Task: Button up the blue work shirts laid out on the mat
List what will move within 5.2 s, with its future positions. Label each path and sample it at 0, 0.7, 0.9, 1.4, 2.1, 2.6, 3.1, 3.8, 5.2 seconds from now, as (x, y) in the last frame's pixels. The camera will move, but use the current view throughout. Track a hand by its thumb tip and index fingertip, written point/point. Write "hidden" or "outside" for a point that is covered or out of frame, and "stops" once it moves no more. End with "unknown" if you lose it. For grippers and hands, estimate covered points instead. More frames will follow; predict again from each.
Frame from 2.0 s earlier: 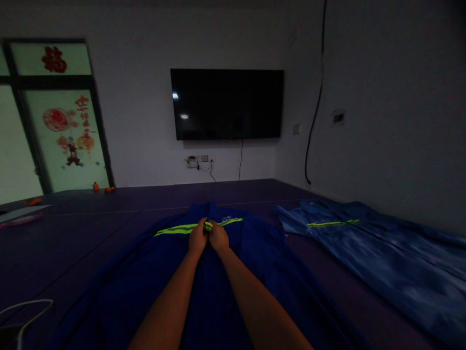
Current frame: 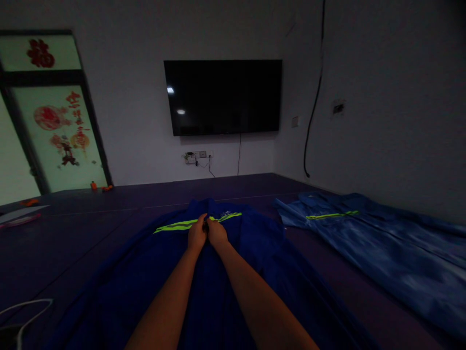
left hand: (205, 228)/(207, 214) (204, 229)/(204, 213) (204, 229)/(204, 214) (205, 229)/(204, 214) (203, 227)/(203, 215) (204, 228)/(203, 214) (206, 227)/(204, 215) (200, 223)/(202, 218) (204, 248)/(209, 245)
right hand: (210, 227)/(206, 224) (212, 228)/(209, 229) (212, 228)/(208, 228) (212, 228)/(209, 227) (211, 228)/(209, 227) (213, 227)/(210, 227) (212, 227)/(212, 226) (215, 226)/(217, 212) (209, 244)/(206, 246)

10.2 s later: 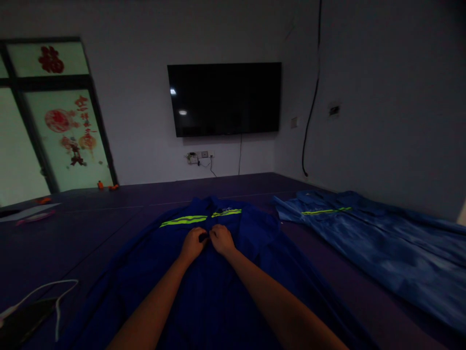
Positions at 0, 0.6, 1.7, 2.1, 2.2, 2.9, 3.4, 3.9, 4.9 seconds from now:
left hand: (206, 240)/(208, 238) (208, 239)/(209, 239) (207, 241)/(205, 241) (208, 241)/(205, 241) (208, 241)/(205, 241) (207, 241)/(204, 241) (206, 241)/(204, 242) (206, 241)/(204, 241) (217, 247)/(213, 254)
right hand: (211, 233)/(209, 237) (211, 239)/(204, 234) (213, 239)/(208, 237) (213, 239)/(209, 237) (214, 239)/(209, 237) (214, 239)/(210, 237) (214, 239)/(210, 237) (214, 240)/(210, 238) (222, 232)/(215, 226)

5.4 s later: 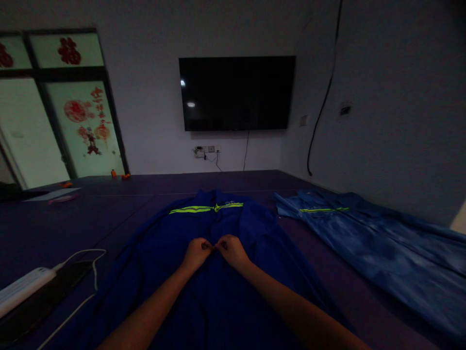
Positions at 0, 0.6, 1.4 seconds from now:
dark blue work shirt with neon stripes: (214, 264) (215, 253) (213, 258)

